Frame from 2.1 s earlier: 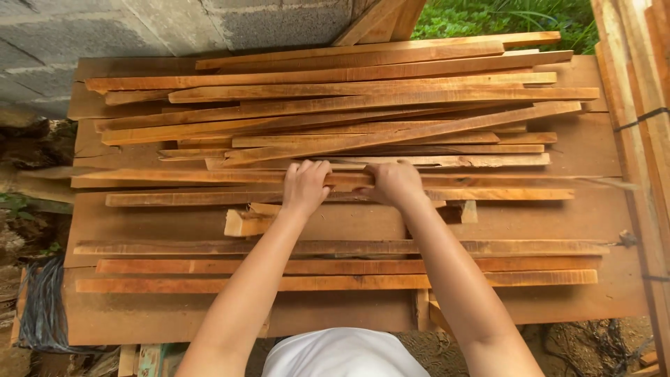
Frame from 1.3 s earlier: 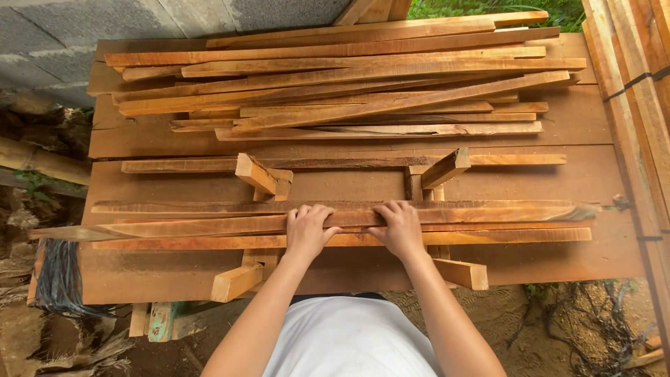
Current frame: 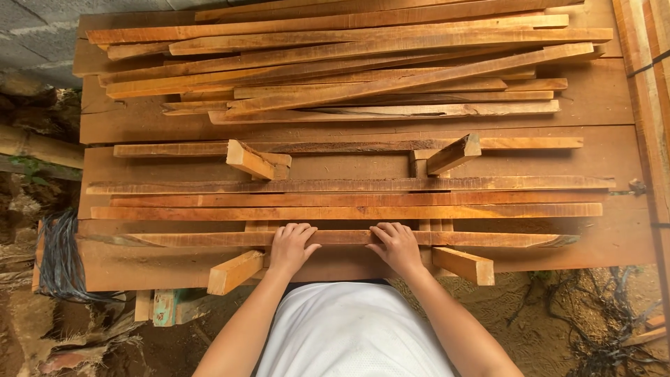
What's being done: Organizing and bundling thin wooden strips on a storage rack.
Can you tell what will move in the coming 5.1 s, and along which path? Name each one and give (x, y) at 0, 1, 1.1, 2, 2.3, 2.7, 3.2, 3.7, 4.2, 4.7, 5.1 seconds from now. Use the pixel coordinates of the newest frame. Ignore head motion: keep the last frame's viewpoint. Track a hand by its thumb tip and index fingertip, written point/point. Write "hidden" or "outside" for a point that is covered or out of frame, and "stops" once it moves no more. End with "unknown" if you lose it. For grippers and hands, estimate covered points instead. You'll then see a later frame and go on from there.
golden-orange wooden strip: (345, 213) (345, 213) (345, 213) (339, 213) (340, 225) (341, 224) stops
reddish wooden strip: (356, 199) (356, 199) (356, 199) (356, 199) (356, 199) (356, 199) (356, 199) (356, 199) (350, 201) (354, 213) (356, 212)
left hand: (317, 247)/(315, 230) (319, 246)/(305, 233) (320, 246)/(304, 233) (319, 222)/(307, 208) (321, 239)/(307, 218) (322, 236)/(310, 215) (321, 236)/(308, 217) (322, 235)/(310, 214) (333, 241)/(319, 198) (325, 249)/(329, 223) (328, 247)/(331, 231)
right hand: (369, 245)/(371, 228) (364, 244)/(376, 231) (364, 244)/(376, 232) (369, 212)/(380, 205) (369, 226)/(379, 216) (357, 225)/(379, 219) (354, 228)/(378, 218) (356, 225)/(377, 216) (361, 216)/(374, 196) (355, 215)/(372, 211) (349, 218)/(372, 212)

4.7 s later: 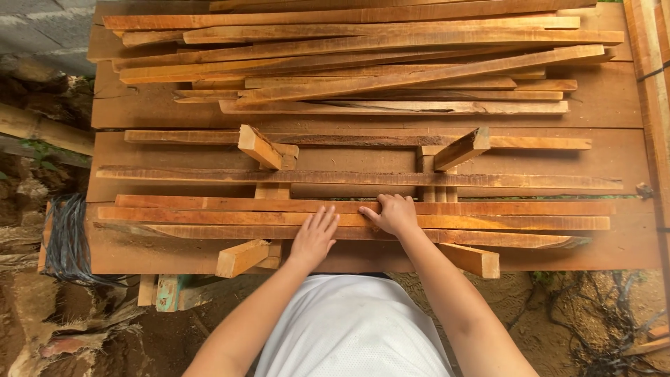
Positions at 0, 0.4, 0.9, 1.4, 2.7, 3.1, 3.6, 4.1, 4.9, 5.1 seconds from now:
long rough brown wooden strip: (358, 178) (358, 178) (358, 178) (366, 186) (359, 233) (358, 234) (359, 234) (362, 227) stops
left hand: (332, 243)/(336, 217) (335, 240)/(339, 225) (342, 239)/(338, 225) (327, 194)/(329, 179) (320, 241)/(322, 224) (320, 243)/(323, 227) (325, 243)/(322, 227) (340, 216)/(325, 195) (349, 115)/(345, 99) (342, 113)/(339, 94)
right hand: (364, 209)/(380, 206) (358, 211)/(380, 206) (363, 208)/(376, 198) (386, 198)/(387, 183) (383, 244)/(382, 226) (384, 246)/(384, 227) (370, 227)/(381, 212) (361, 209)/(373, 202) (405, 103)/(413, 80) (408, 97)/(414, 77)

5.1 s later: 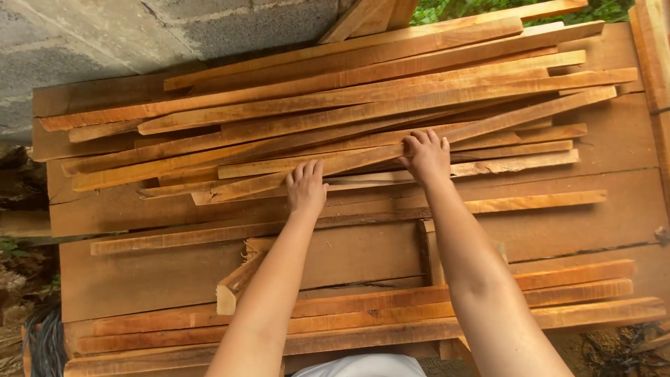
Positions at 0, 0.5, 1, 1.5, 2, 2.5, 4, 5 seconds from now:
tan wooden strip with jagged end: (410, 147) (371, 163) stops
long bowed tan wooden strip: (350, 114) (350, 114) (348, 131) (343, 148) stops
light wooden strip with pointed end: (361, 94) (361, 94) (361, 94) (357, 95) (343, 103) (351, 222) (350, 286) (346, 308)
left hand: (326, 185)/(321, 163) (325, 138)/(308, 118) (330, 111)/(305, 126) (305, 116)/(295, 96) (294, 123)/(275, 101) (301, 247)/(297, 215) (340, 349)/(342, 332) (348, 349)/(338, 320)
right hand: (398, 162)/(403, 139) (376, 124)/(392, 92) (388, 115)/(409, 116) (385, 107)/(396, 89) (393, 114)/(410, 89) (401, 249)/(417, 220) (346, 298)/(359, 284) (350, 322)/(359, 306)

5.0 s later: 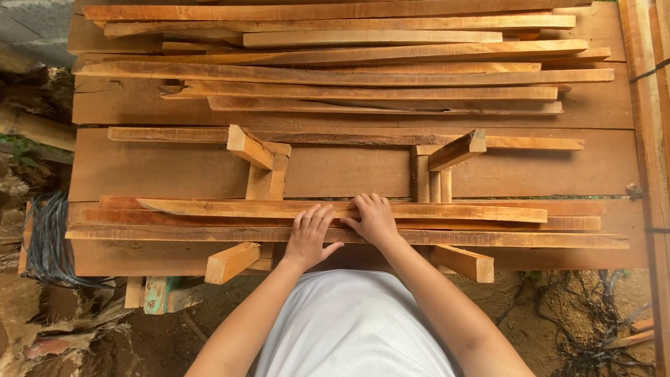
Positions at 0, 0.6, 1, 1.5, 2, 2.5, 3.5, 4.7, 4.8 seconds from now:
light wooden strip with pointed end: (342, 210) (347, 220) (347, 221) (345, 220) (348, 221) (349, 221) (350, 220) (355, 220) (355, 214)

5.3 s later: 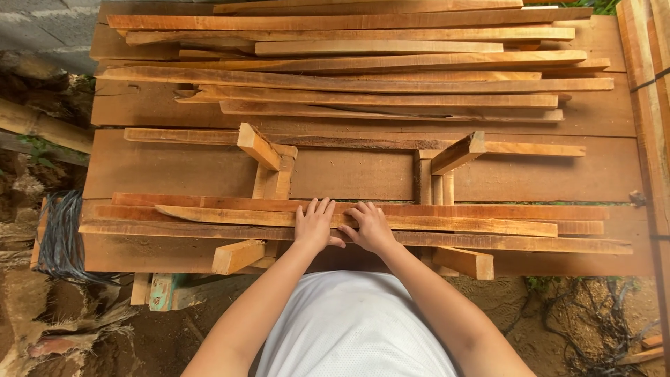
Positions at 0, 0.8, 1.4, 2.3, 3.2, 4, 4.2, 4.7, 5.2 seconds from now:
long orange wooden strip: (349, 21) (349, 21) (349, 21) (355, 6) (350, 37) (357, 146) (357, 151) (332, 164) (360, 163)
left hand: (341, 245)/(332, 203) (340, 243)/(331, 201) (342, 208)/(330, 198) (340, 140)/(337, 135) (322, 65)/(318, 45) (326, 154)/(310, 142) (323, 161)/(313, 144) (324, 173)/(320, 161) (353, 207)/(346, 190)
right hand: (342, 229)/(346, 215) (341, 227)/(344, 211) (345, 207)/(345, 200) (369, 42)/(378, 23) (377, 59)/(384, 41) (391, 161)/(391, 141) (379, 163)/(381, 145) (367, 176)/(368, 161) (345, 165)/(354, 165)

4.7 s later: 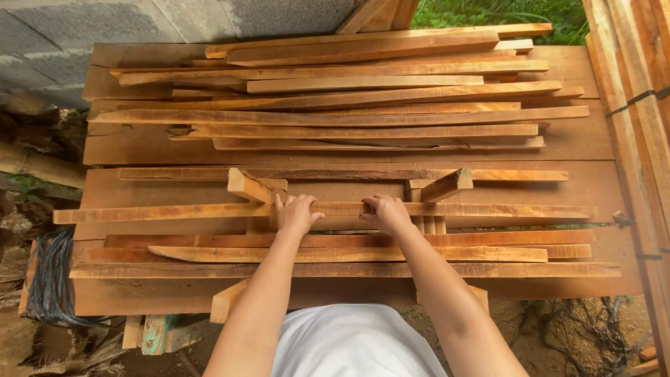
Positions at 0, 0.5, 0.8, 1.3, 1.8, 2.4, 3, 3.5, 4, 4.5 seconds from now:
long orange wooden strip: (327, 209) (356, 209) (354, 225) (351, 243) (352, 244) (356, 247) (358, 250) (359, 251) (360, 250) (368, 239)
left hand: (319, 216)/(315, 203) (349, 253)/(342, 235) (335, 282)/(340, 251) (336, 280)/(339, 255) (333, 280)/(338, 258) (335, 282)/(328, 235) (335, 287)/(330, 240) (335, 288)/(332, 239) (335, 286)/(333, 237) (348, 284)/(335, 233)
right hand: (364, 218)/(364, 202) (341, 208)/(350, 207) (340, 223)/(349, 221) (340, 250)/(354, 236) (337, 247)/(343, 234) (338, 283)/(348, 236) (352, 289)/(349, 239) (352, 291)/(350, 240) (353, 288)/(349, 238) (350, 235)/(354, 229)

